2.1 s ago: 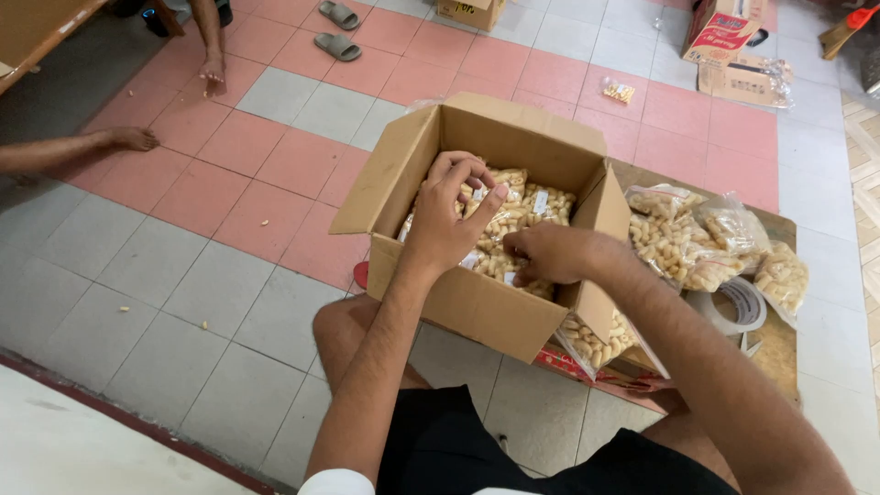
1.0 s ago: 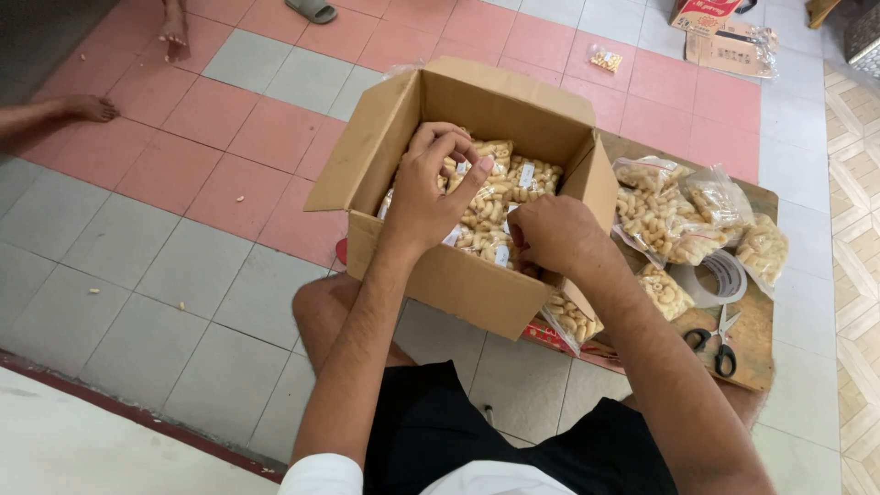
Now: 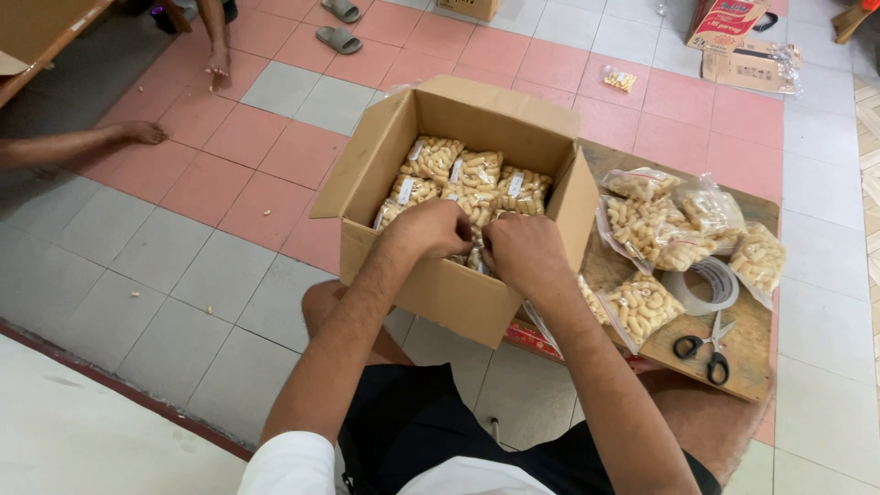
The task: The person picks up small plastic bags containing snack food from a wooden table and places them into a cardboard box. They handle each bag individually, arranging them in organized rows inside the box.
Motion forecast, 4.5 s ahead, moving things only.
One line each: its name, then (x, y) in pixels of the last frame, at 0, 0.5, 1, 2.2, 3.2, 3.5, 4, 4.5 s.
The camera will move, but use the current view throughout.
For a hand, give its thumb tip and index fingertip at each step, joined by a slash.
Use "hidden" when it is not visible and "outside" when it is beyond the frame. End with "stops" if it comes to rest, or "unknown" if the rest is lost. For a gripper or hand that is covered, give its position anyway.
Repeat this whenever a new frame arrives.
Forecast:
labeled clear snack bag: (586, 302) (586, 302) (586, 302) (586, 302) (567, 315) (534, 366) (487, 200) (486, 189)
left hand: (474, 248)/(471, 243) (458, 250)/(463, 241) (470, 233)/(462, 233) (486, 214)/(460, 237) (482, 197)/(456, 221) (481, 197)/(457, 219) (483, 208)/(478, 178) (475, 192)/(469, 176)
right hand: (491, 251)/(499, 253) (485, 252)/(496, 250) (488, 251)/(495, 250) (519, 217)/(514, 212) (558, 349)/(558, 343) (568, 361)/(564, 352) (506, 190)/(517, 177) (503, 185)/(504, 195)

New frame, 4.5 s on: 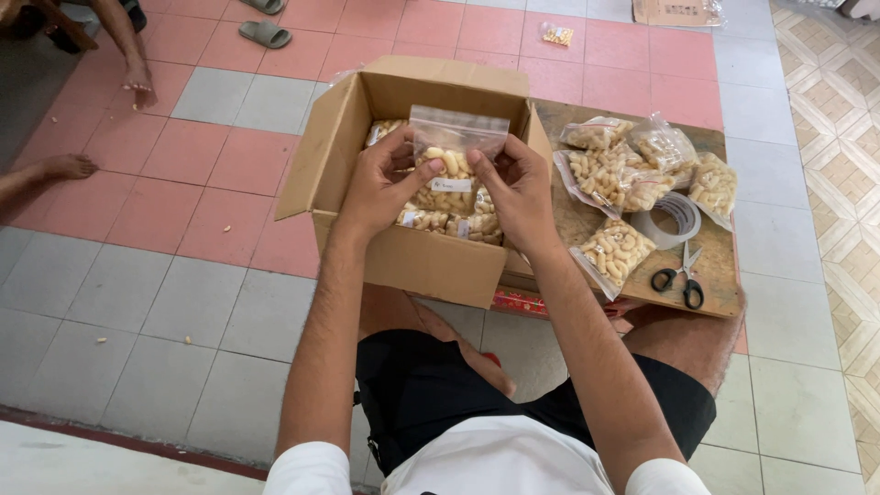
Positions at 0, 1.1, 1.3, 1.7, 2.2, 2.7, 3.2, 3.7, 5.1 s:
labeled clear snack bag: (452, 159) (448, 186) (447, 190) (442, 174) (447, 163) (440, 156) (444, 164) (438, 168) (448, 153)
left hand: (442, 164)/(433, 149) (425, 144)/(403, 123) (425, 144)/(399, 122) (414, 136)/(396, 125) (454, 203)/(415, 97) (449, 199)/(418, 100) (456, 209)/(432, 108) (449, 198)/(426, 105) (452, 183)/(425, 140)
right hand: (469, 152)/(472, 162) (491, 153)/(516, 139) (489, 154)/(471, 157) (433, 205)/(457, 131) (450, 189)/(479, 125) (445, 187)/(473, 146) (451, 181)/(458, 128) (443, 192)/(450, 145) (454, 171)/(472, 137)

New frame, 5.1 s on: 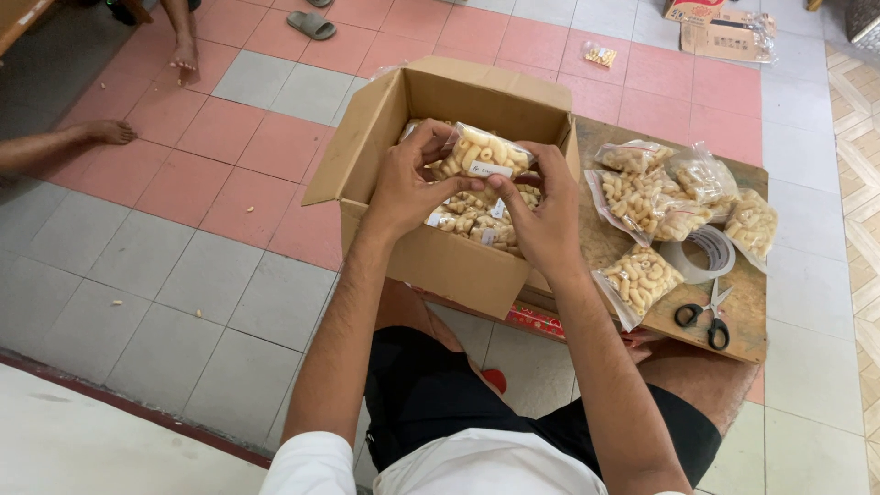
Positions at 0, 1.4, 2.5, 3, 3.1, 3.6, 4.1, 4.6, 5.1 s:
labeled clear snack bag: (485, 155) (533, 142) (537, 129) (514, 157) stops
left hand: (483, 187)/(461, 141) (486, 238)/(490, 242) (502, 227)/(490, 203) (459, 206)/(465, 192) (458, 198)/(464, 185) (451, 200)/(458, 189) (450, 200)/(459, 192) (450, 200)/(458, 192) (454, 189)/(457, 183)
right hand: (487, 175)/(510, 143) (546, 172)/(558, 148) (551, 153)/(585, 121) (515, 157)/(518, 138) (519, 159)/(525, 142) (510, 186)/(512, 179) (477, 202)/(464, 191) (514, 212)/(497, 219) (500, 248)/(501, 244)

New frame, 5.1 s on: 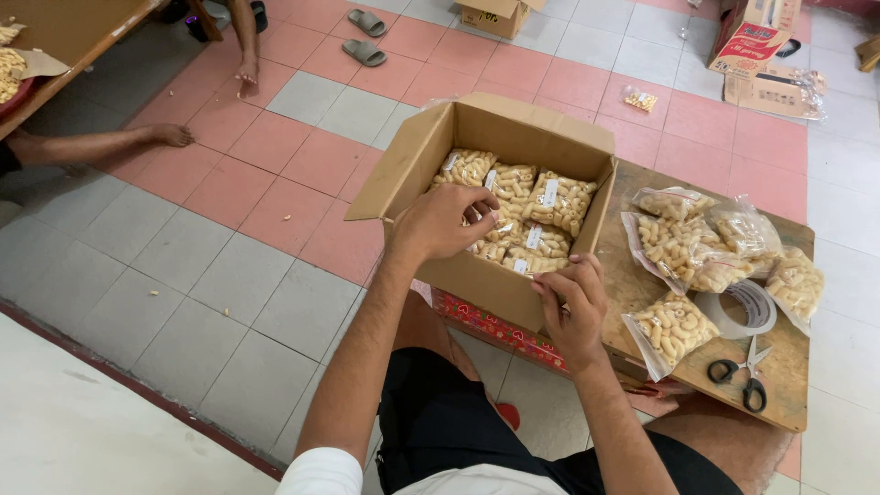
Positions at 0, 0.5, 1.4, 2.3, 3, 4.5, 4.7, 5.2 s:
labeled clear snack bag: (671, 330) (671, 330) (653, 314) (665, 194) (502, 208) (529, 196) (532, 198) (523, 195)
left hand: (494, 218)/(497, 212) (483, 255)/(464, 248) (478, 246)/(470, 239) (508, 244)/(509, 205) (515, 245)/(517, 212) (486, 190)/(462, 199) (488, 185)/(461, 194) (486, 170)/(445, 149)
right hand: (535, 279)/(535, 275) (536, 283)/(534, 278) (630, 339)/(676, 302) (686, 210)/(703, 183) (512, 217)/(510, 193) (526, 207)/(537, 216) (524, 209)/(540, 214) (502, 234)/(511, 184)

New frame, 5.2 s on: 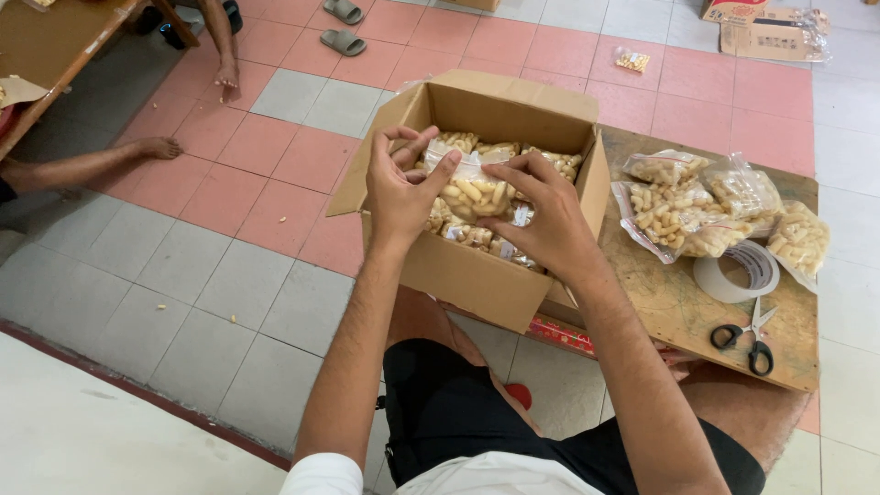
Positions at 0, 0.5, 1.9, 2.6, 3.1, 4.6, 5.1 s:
labeled clear snack bag: (470, 186) (513, 149) (478, 169) (480, 175) (473, 161) (524, 199) (520, 213)
left hand: (457, 155)/(413, 138) (497, 216)/(477, 156) (475, 193)/(437, 147) (476, 195)/(468, 138) (470, 176)/(446, 169) (491, 193)/(480, 197) (492, 196)/(481, 199)
right hand: (480, 221)/(483, 168) (497, 191)/(536, 131) (478, 208)/(500, 138) (480, 204)/(503, 167) (490, 189)/(541, 114) (537, 229)/(537, 196) (536, 212)/(529, 198)

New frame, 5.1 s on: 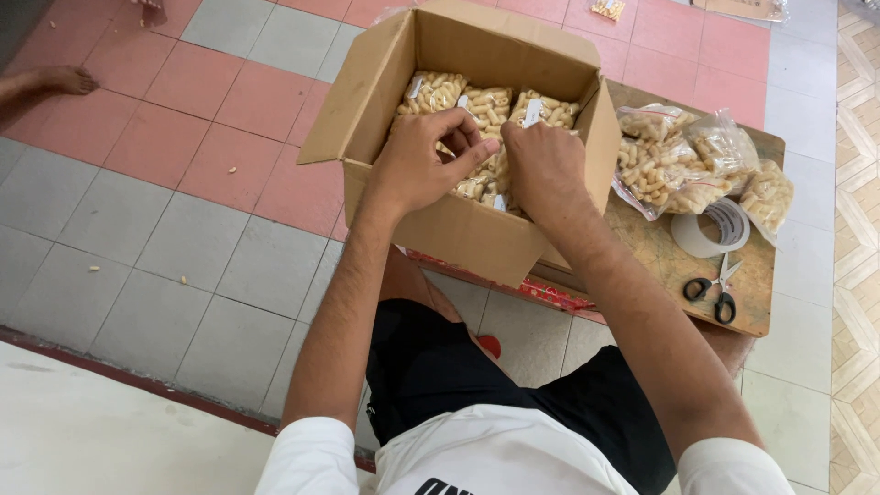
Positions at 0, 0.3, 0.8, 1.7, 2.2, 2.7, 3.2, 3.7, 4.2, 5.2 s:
labeled clear snack bag: (509, 168) (509, 168) (526, 160) (538, 167) (546, 161) (550, 175) (537, 172) stops
labeled clear snack bag: (646, 172) (646, 172) (646, 172) (646, 172) (646, 172) (646, 172) (646, 172) (753, 168) (664, 98) (603, 76)
left hand: (493, 147)/(480, 150) (492, 156)/(481, 157) (488, 200)/(488, 213) (514, 227)/(523, 221) (538, 177)/(543, 173) (549, 198)/(544, 180) (560, 122)/(570, 124) (538, 102)/(545, 105) (579, 103)/(592, 31) (558, 66)/(543, 57)
right hand: (525, 167)/(517, 152) (519, 170)/(514, 154) (527, 178)/(521, 155) (550, 181)/(532, 149) (565, 172)/(545, 146) (649, 191)/(641, 167) (686, 241)/(676, 231) (670, 213)/(674, 187) (618, 93)/(653, 57) (580, 76)/(572, 84)

